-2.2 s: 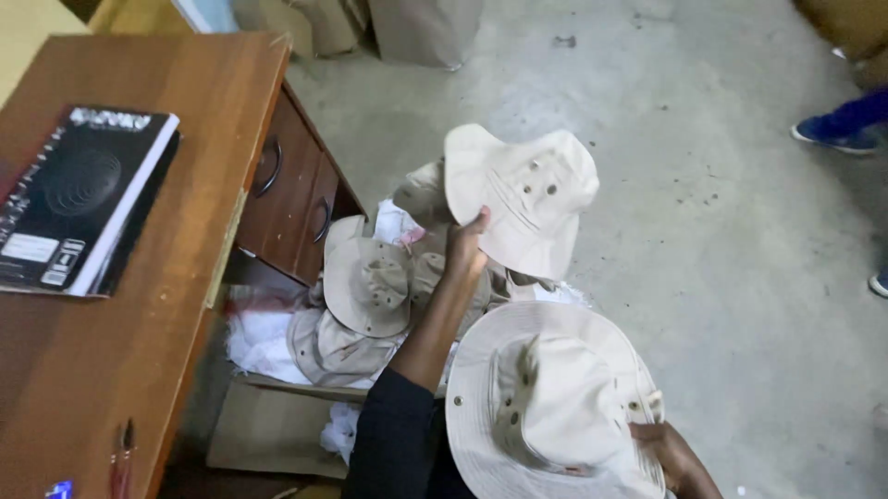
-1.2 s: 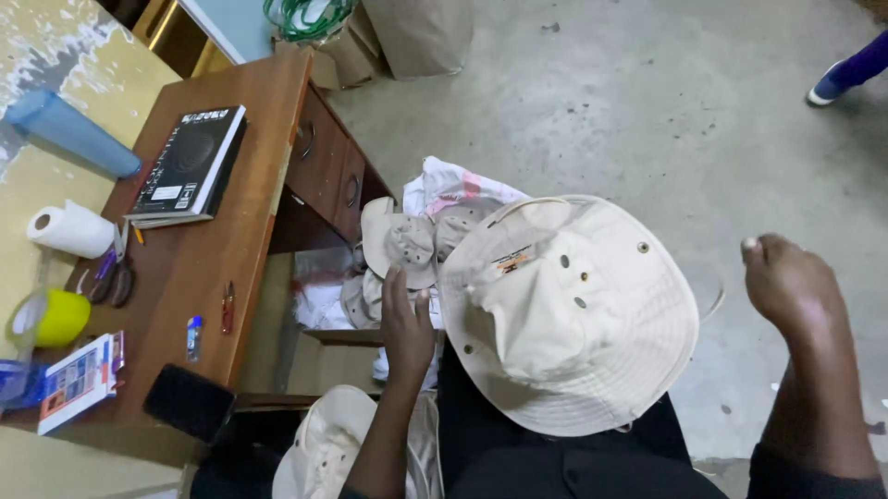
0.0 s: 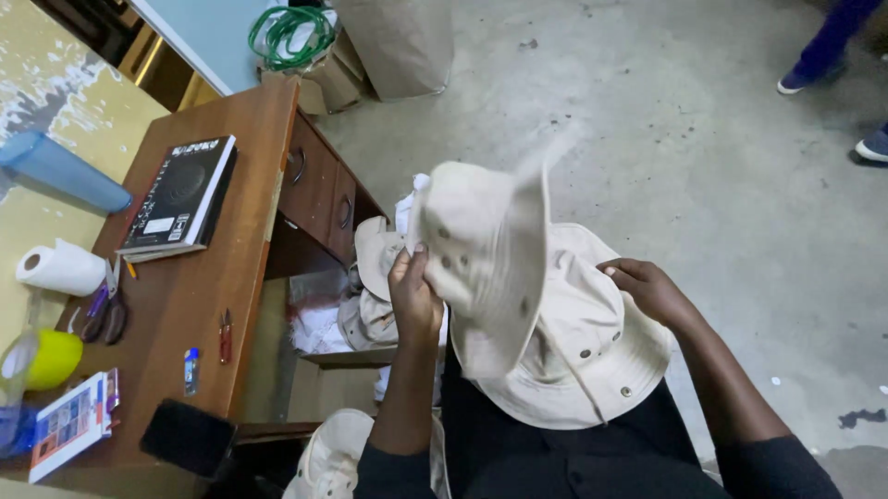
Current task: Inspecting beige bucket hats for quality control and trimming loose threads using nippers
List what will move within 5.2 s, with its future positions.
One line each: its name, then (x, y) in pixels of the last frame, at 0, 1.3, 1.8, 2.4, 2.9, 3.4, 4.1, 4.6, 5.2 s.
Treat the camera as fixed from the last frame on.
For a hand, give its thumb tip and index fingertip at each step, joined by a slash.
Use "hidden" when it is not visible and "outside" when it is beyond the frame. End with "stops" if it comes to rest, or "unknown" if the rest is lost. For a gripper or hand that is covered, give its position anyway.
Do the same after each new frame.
beige bucket hat with orange logo: (486, 256) (555, 304) (549, 297) (539, 308) (544, 302) (542, 313) stops
red-handled thread nippers: (225, 337) (225, 337) (223, 327) (507, 358) (525, 361) (533, 367) (533, 363) (536, 361) (529, 366)
left hand: (432, 251)/(436, 251) (508, 307)/(512, 282) (244, 332)/(220, 324) (505, 369)/(494, 335) (523, 371)/(523, 347) (531, 378)/(532, 350) (530, 375)/(530, 348) stops
right hand: (610, 277)/(597, 271) (559, 345)/(555, 310) (569, 359)/(558, 339) (549, 345)/(546, 303) (556, 337)/(549, 305) (558, 340)/(544, 316) (559, 340)/(547, 313) (558, 343)/(545, 321) (552, 339)/(540, 318)

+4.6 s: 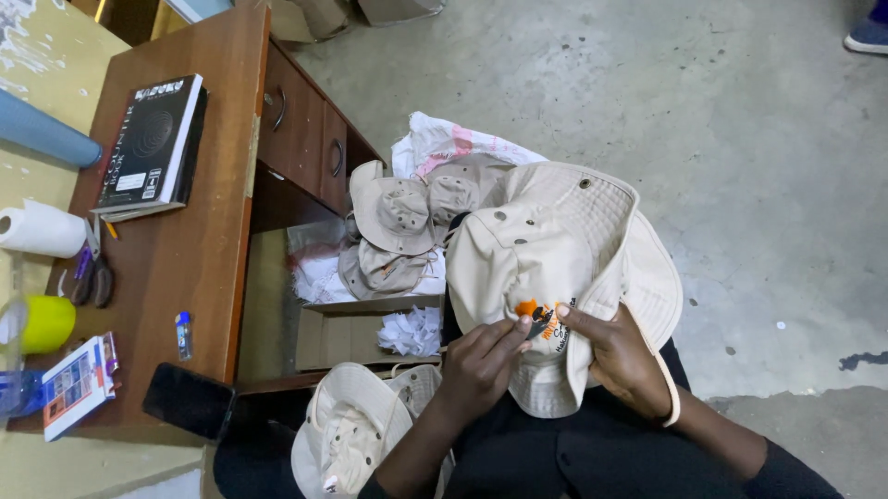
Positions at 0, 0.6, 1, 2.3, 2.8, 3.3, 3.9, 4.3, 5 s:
red-handled thread nippers: (531, 331) (527, 337) (504, 346) (500, 332) (500, 338) (482, 335) (462, 330) (530, 344) (522, 339)
left hand: (525, 343)/(529, 322) (532, 337)/(524, 317) (519, 339)/(515, 347) (515, 331)/(513, 322) (529, 349)/(531, 347) (531, 323)/(541, 336) (492, 340)/(458, 294) (534, 356)/(526, 320) (530, 353)/(530, 319)

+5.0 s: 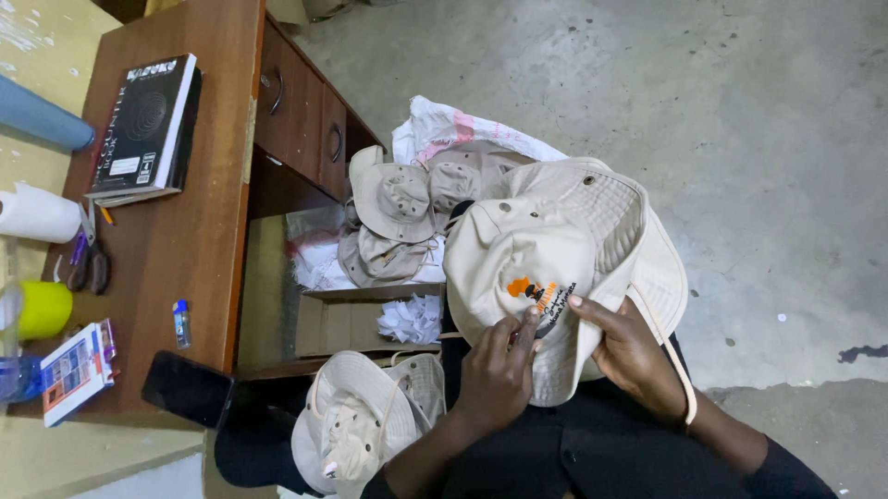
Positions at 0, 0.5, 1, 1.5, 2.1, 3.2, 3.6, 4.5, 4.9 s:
left hand: (534, 344)/(535, 309) (536, 340)/(534, 308) (535, 341)/(535, 309) (539, 339)/(533, 309) (537, 341)/(535, 310) (533, 341)/(531, 312) (529, 342)/(527, 314) (532, 347)/(533, 324) (514, 345)/(518, 319)
right hand: (569, 300)/(557, 267) (568, 300)/(555, 274) (571, 299)/(560, 270) (568, 303)/(553, 284) (571, 300)/(557, 278) (572, 301)/(557, 288) (574, 303)/(556, 288) (554, 307)/(540, 292) (554, 305)/(538, 288)

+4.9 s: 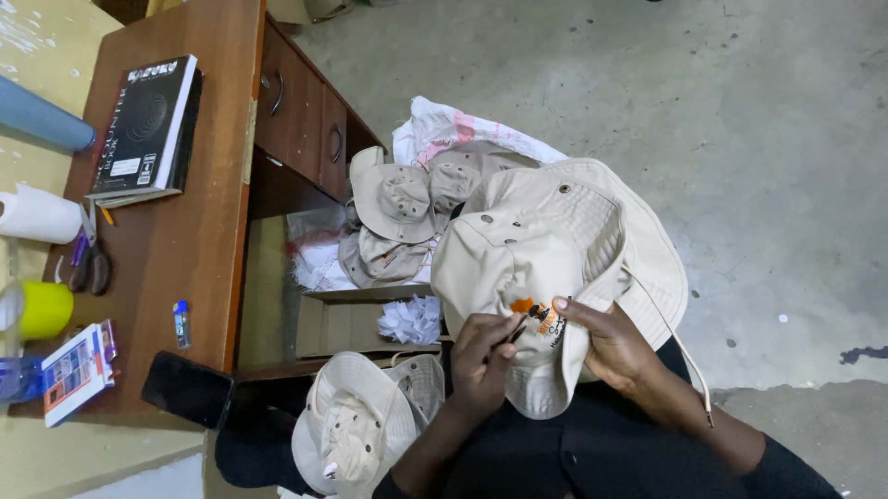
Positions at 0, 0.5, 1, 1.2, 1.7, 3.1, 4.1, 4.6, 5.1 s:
red-handled thread nippers: (515, 331) (530, 327) (536, 332) (534, 335) (531, 335) (530, 329) (525, 325) (528, 326) hidden
left hand: (513, 344)/(517, 317) (526, 339)/(521, 321) (526, 345)/(533, 326) (527, 347)/(526, 323) (524, 345)/(522, 322) (518, 337)/(525, 319) (514, 334)/(513, 314) (520, 333)/(524, 316) (522, 373)/(529, 326)
right hand: (554, 303)/(537, 287) (550, 310)/(536, 293) (552, 319)/(536, 305) (552, 316)/(539, 306) (550, 315)/(536, 304) (550, 316)/(537, 296) (550, 317)/(534, 298) (546, 322)/(534, 304) (562, 288)/(547, 269)

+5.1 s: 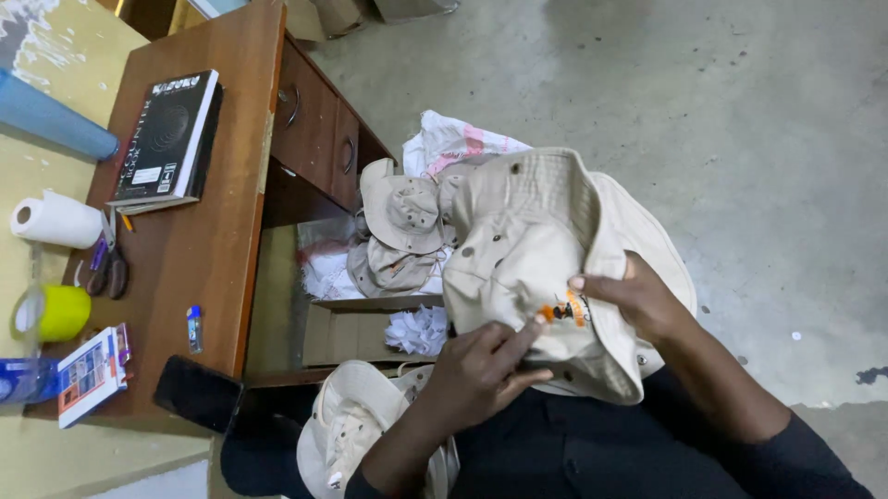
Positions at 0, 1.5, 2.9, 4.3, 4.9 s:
beige bucket hat with orange logo: (541, 274) (526, 301) stops
left hand: (534, 381)/(541, 333) (515, 351)/(525, 332) (515, 353)/(527, 328) (513, 343)/(527, 329) (517, 345)/(527, 328)
right hand: (574, 296)/(558, 278) (555, 334)/(533, 306) (552, 342)/(550, 298) (530, 342)/(534, 310) (534, 345)/(536, 306)

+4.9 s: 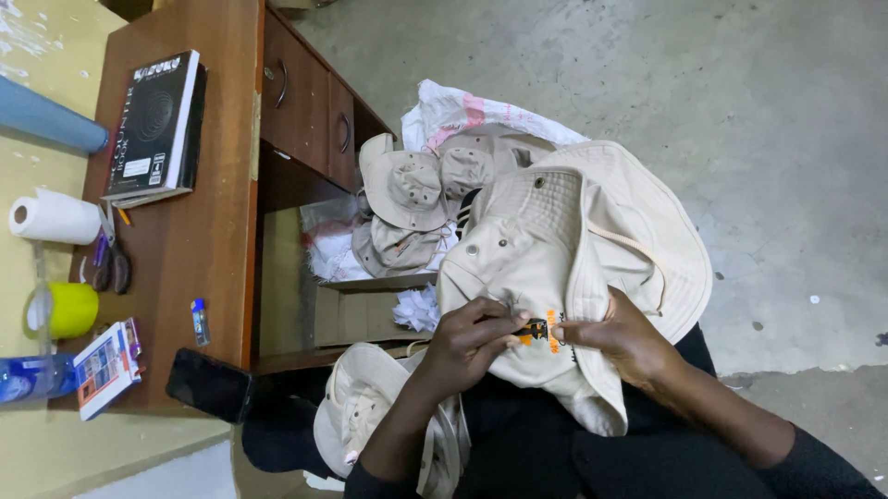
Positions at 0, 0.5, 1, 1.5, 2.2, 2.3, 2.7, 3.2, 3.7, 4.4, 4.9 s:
red-handled thread nippers: (522, 330) (524, 331) (520, 328) (525, 339) (529, 328) (529, 328) (530, 330) (532, 349) (535, 344) stops
left hand: (518, 339)/(528, 321) (519, 338)/(529, 320) (522, 340)/(524, 321) (520, 350)/(518, 331) (520, 337)/(525, 319) (519, 338)/(525, 318) (520, 337)/(527, 317) (530, 356)/(529, 335) stops
right hand: (535, 340)/(537, 298) (537, 339)/(541, 299) (541, 338)/(543, 300) (551, 332)/(538, 298) (551, 331)/(541, 293) (552, 331)/(542, 295) (554, 333)/(538, 293) (567, 327)/(548, 306) stops

